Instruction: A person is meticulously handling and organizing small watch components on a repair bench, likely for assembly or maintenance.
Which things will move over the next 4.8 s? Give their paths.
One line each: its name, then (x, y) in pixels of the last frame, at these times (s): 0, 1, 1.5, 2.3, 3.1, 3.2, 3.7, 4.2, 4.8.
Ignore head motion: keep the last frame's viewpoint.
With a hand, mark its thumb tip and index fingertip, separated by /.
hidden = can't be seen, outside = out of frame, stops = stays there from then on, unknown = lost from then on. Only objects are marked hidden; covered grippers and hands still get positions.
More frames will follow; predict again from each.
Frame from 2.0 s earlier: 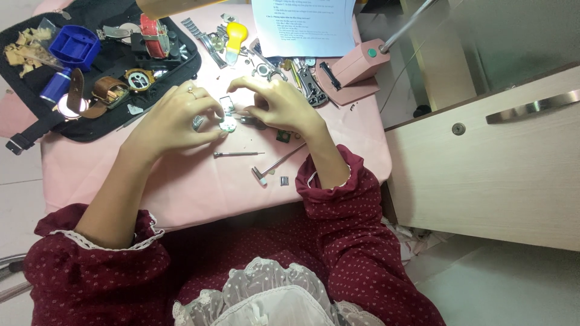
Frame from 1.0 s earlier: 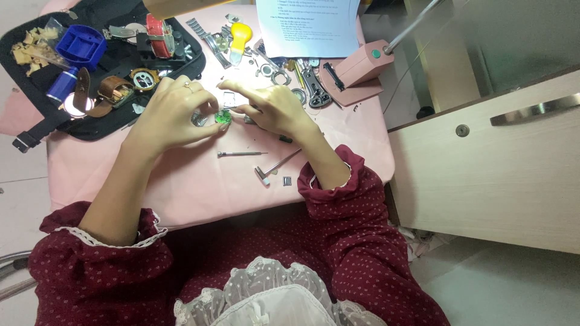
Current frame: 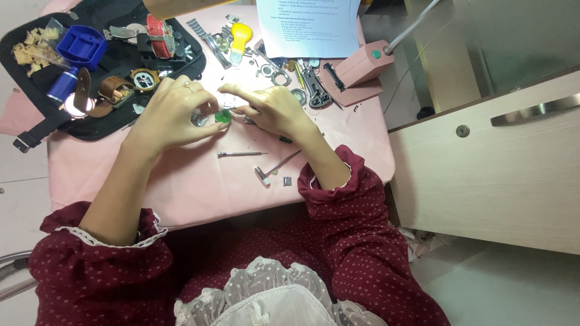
metal tweezers: (243, 109) (242, 110) (242, 108) (228, 141) (238, 139) stops
left hand: (224, 126)/(216, 112) (222, 127)/(215, 111) (222, 128)/(215, 110) (215, 117)/(208, 106) (197, 93)/(190, 90) (187, 82)/(179, 86) (197, 82)/(189, 93) (197, 84)/(189, 99) (198, 86)/(192, 97)
right hand: (237, 109)/(219, 82) (237, 112)/(221, 80) (238, 108)/(224, 82) (217, 147)/(221, 136) (265, 76)/(261, 73) (266, 72)/(265, 69) (233, 157)/(223, 151) (236, 155)/(226, 146) (230, 160)/(222, 155)

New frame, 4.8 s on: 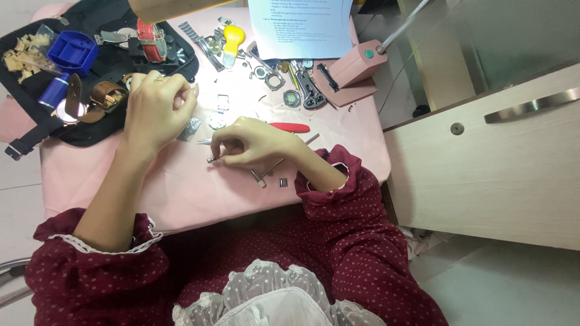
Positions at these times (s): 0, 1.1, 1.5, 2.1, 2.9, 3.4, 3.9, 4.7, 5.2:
small silver screwdriver: (227, 157) (218, 137) (219, 136) (224, 106) (226, 101) (226, 102) (225, 102) (222, 104) (221, 105)
left hand: (191, 90)/(184, 101) (206, 115)/(193, 114) (208, 116)/(193, 115) (208, 116)/(196, 115) (209, 120)/(197, 115) stops
right hand: (224, 163)/(216, 158) (209, 146)/(202, 143) (210, 146)/(205, 143) (217, 112)/(216, 116) (217, 99)/(216, 102) (217, 99)/(217, 102) (217, 99)/(218, 101) (215, 103)/(218, 102) (212, 103)/(217, 102)

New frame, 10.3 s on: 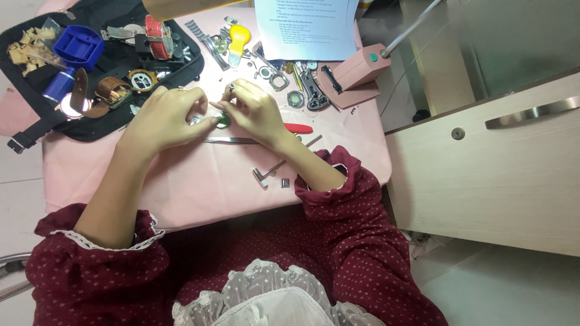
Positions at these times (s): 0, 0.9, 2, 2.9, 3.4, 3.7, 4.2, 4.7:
right hand: (219, 101)/(225, 102) (217, 102)/(225, 103) (216, 104)/(217, 93) (219, 96)/(213, 90) (220, 98)/(221, 96) (218, 99)/(216, 98) (218, 98)/(212, 96) (218, 99)/(217, 101)

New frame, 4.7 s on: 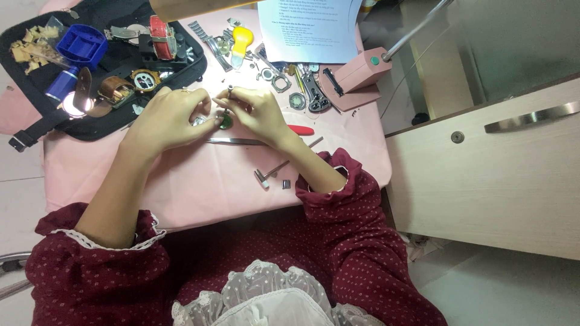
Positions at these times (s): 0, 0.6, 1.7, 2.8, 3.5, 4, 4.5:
small silver screwdriver: (227, 101) (228, 101) (227, 105) (229, 105) (228, 104) (229, 102) (225, 142)
left hand: (214, 120)/(205, 113) (215, 120)/(205, 114) (217, 119)/(205, 114) (220, 122)/(206, 115) (219, 121)/(205, 113) (217, 122)/(211, 106) (220, 135)/(215, 113)
right hand: (220, 99)/(220, 102) (222, 102)/(216, 99) (221, 99)/(211, 77) (222, 100)/(214, 82) (222, 100)/(217, 90) (221, 100)/(218, 87) (218, 152)/(221, 147)

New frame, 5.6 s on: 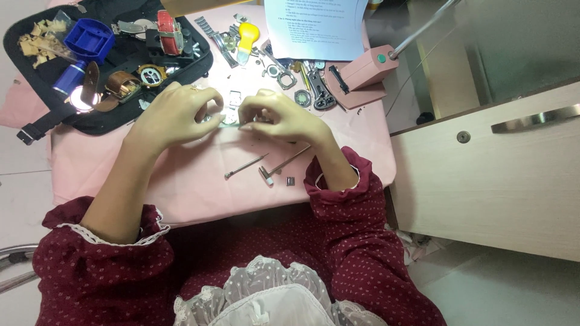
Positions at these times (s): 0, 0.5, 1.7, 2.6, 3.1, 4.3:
metal tweezers: (256, 124) (257, 85) (251, 103) (249, 103) (249, 100) (251, 111)
left hand: (222, 119)/(218, 107) (218, 122)/(223, 106) (220, 107)/(228, 97) (220, 107)/(228, 95) (222, 108)/(231, 97) (219, 123)/(221, 108)
right hand: (243, 130)/(243, 124) (262, 94)/(253, 82) (254, 103)/(254, 99) (249, 102)/(253, 100) (252, 99)/(252, 95) (250, 112)/(252, 107)

